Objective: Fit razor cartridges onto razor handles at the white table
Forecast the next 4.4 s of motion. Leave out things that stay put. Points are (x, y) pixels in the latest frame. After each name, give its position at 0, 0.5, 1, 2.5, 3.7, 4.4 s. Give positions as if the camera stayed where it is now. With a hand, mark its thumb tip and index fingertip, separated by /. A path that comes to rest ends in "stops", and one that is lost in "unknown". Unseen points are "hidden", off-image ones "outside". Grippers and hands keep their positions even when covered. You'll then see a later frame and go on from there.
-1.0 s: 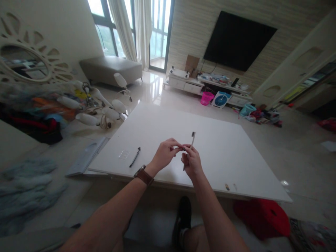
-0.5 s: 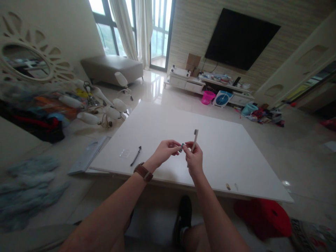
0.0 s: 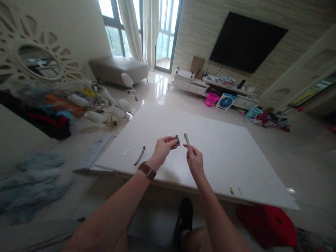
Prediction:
beige toothbrush: (194, 148) (189, 148) (187, 148) (188, 149) (191, 147) (192, 146)

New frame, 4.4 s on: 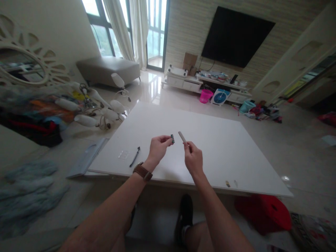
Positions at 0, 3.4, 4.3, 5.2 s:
beige toothbrush: (185, 143) (201, 151) hidden (187, 153)
green and grey razor cartridge: (172, 139) (189, 153) (178, 153) (174, 152)
left hand: (174, 139)/(174, 139) (182, 160)/(179, 161) (176, 154)/(177, 154) (174, 155)/(175, 154)
right hand: (185, 144)/(182, 148) (192, 149)/(192, 149) unknown

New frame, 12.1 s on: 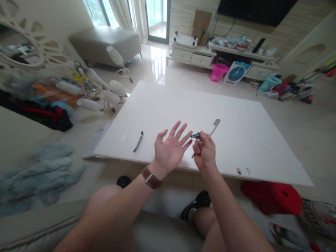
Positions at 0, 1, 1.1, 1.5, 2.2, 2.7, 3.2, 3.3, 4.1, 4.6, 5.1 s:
beige toothbrush: (209, 136) (204, 136) (203, 136) (203, 137) (204, 136) (202, 137) (204, 135) (204, 135) (192, 134) (186, 138) (186, 137)
green and grey razor cartridge: (195, 136) (188, 141) (187, 141) (187, 142) (188, 142) (186, 144) (189, 143) (189, 143) (181, 131) (177, 128) (175, 125)
left hand: (169, 129)/(180, 123) (164, 119)/(181, 118) (164, 120)/(182, 118) (164, 120)/(181, 118) (165, 120)/(182, 118) (167, 121)/(185, 118) (188, 139)/(189, 142) (190, 140)/(191, 143) (182, 131)/(181, 130) (179, 129)/(176, 127) (175, 127)/(173, 125)
right hand: (200, 131)/(200, 136) (193, 134)/(193, 140) (192, 134)/(193, 140) (192, 135)/(192, 141) (192, 134)/(193, 141) (189, 136)/(190, 142) (193, 136)/(194, 141) (193, 136)/(195, 141) (192, 131)/(187, 136) (185, 135)/(182, 142) (186, 136)/(183, 142)

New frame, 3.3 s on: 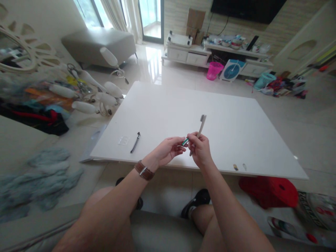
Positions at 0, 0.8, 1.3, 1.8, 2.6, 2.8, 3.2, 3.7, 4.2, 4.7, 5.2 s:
beige toothbrush: (199, 134) (187, 133) (181, 137) (182, 136) (186, 134) (183, 135) stops
green and grey razor cartridge: (185, 142) (177, 130) (173, 127) (170, 124) (174, 129) stops
left hand: (185, 139)/(186, 141) (177, 131)/(176, 130) (174, 129)/(172, 127) (171, 127)/(169, 125) (175, 130)/(173, 129) stops
right hand: (188, 135)/(190, 140) (187, 130)/(182, 135) (181, 134)/(178, 141) (182, 135)/(179, 141) (186, 132)/(182, 139) (184, 133)/(180, 140) stops

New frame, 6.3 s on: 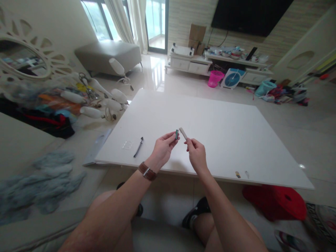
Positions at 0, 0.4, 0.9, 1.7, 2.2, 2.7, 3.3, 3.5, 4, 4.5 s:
left hand: (177, 135)/(176, 133) (176, 134)/(174, 133) (175, 135)/(171, 134) (174, 135)/(169, 134) (175, 136)/(169, 135) (177, 136)/(172, 135) (177, 136)/(176, 134) stops

